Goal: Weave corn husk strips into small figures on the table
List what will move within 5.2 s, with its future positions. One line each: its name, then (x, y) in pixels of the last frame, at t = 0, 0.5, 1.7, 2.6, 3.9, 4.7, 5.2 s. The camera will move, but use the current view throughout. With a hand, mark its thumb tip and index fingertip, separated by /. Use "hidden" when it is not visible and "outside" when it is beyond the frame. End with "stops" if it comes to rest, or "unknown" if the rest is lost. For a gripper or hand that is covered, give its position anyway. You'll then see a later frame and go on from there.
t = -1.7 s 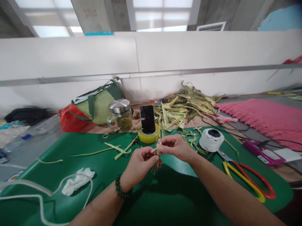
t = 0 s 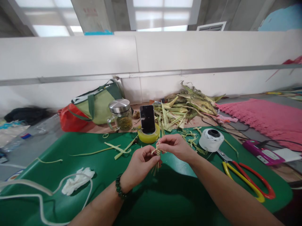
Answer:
small woven corn husk figure: (158, 153) (157, 153) (159, 151) (158, 153) (164, 150) (178, 144) hidden
left hand: (164, 156)/(158, 158) (165, 158)/(159, 156) (166, 158)/(163, 153) (164, 160)/(162, 158) (167, 156)/(164, 158) (163, 153)/(160, 155) (174, 166)/(175, 165)
right hand: (157, 147)/(158, 147) (157, 146)/(157, 147) (158, 142)/(159, 147) (160, 148)/(155, 144) (163, 145)/(161, 139) (177, 140)/(175, 137) (180, 135)/(175, 133)

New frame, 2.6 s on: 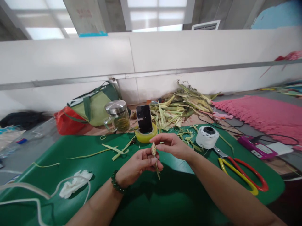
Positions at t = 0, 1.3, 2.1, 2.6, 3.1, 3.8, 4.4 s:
small woven corn husk figure: (154, 153) (161, 149) (175, 142) hidden hidden hidden hidden
left hand: (160, 159)/(159, 157) (163, 155)/(161, 157) (160, 152)/(157, 154) (170, 164)/(172, 163) (156, 146)/(157, 147) (156, 149)/(158, 152) (133, 134)/(133, 129)
right hand: (156, 147)/(151, 143) (160, 144)/(157, 138) (174, 139)/(172, 136) (177, 134)/(173, 132) (176, 105)/(176, 104) unknown

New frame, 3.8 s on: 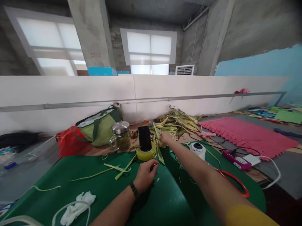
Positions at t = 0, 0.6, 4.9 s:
glass tea mug with steel lid: (122, 137) (122, 137) outside
left hand: (158, 164)/(160, 168) (138, 150)/(138, 146) outside

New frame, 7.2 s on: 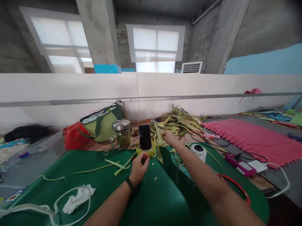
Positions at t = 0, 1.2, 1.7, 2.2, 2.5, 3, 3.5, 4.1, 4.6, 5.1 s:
pale green corn husk: (159, 134) (150, 150) (155, 148) hidden hidden hidden hidden hidden hidden hidden
yellowish corn husk with dark tip: hidden hidden hidden hidden (170, 136) (154, 157) (159, 154) (169, 147) (167, 144) (166, 141)
left hand: (149, 157)/(148, 159) (154, 158)/(152, 163) (155, 158)/(153, 162) (156, 163)/(155, 168) (157, 162)/(155, 168) (160, 166)/(159, 167) (159, 170)/(159, 163) outside outside outside
right hand: (165, 136)/(162, 137) (155, 159)/(158, 167) (158, 157)/(162, 165) unknown

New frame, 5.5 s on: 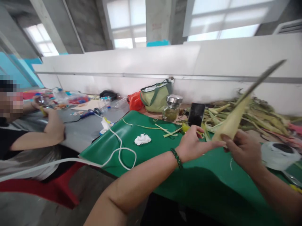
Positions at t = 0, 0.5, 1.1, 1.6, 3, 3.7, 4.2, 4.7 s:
yellowish corn husk with dark tip: (237, 114) (213, 121) (211, 120) (204, 122) (211, 120) stops
left hand: (223, 144)/(205, 134) (214, 132)/(206, 139) (217, 134)/(206, 137) (207, 129)/(198, 134) (214, 136)/(205, 139) (214, 138)/(206, 137) (213, 139)/(206, 138) (213, 138)/(205, 139)
right hand: (219, 135)/(222, 139) (209, 135)/(211, 139) (211, 131)/(212, 140) (204, 135)/(211, 143) (206, 134)/(206, 140) (205, 136)/(205, 140) stops

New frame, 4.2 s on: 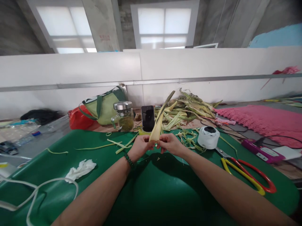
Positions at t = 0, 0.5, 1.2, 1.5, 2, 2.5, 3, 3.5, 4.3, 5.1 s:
yellowish corn husk with dark tip: (158, 124) (157, 123) (153, 121) (153, 121) (154, 122) (153, 121) (153, 121) (155, 125) (156, 122) (149, 122)
left hand: (160, 142)/(157, 143) (161, 141)/(156, 144) (159, 140)/(156, 142) (161, 142)/(157, 144) (159, 144)/(157, 145) (158, 144)/(157, 146) (155, 145)/(156, 145) (159, 147)/(156, 147) (153, 146)/(155, 148) (157, 146)/(155, 147)

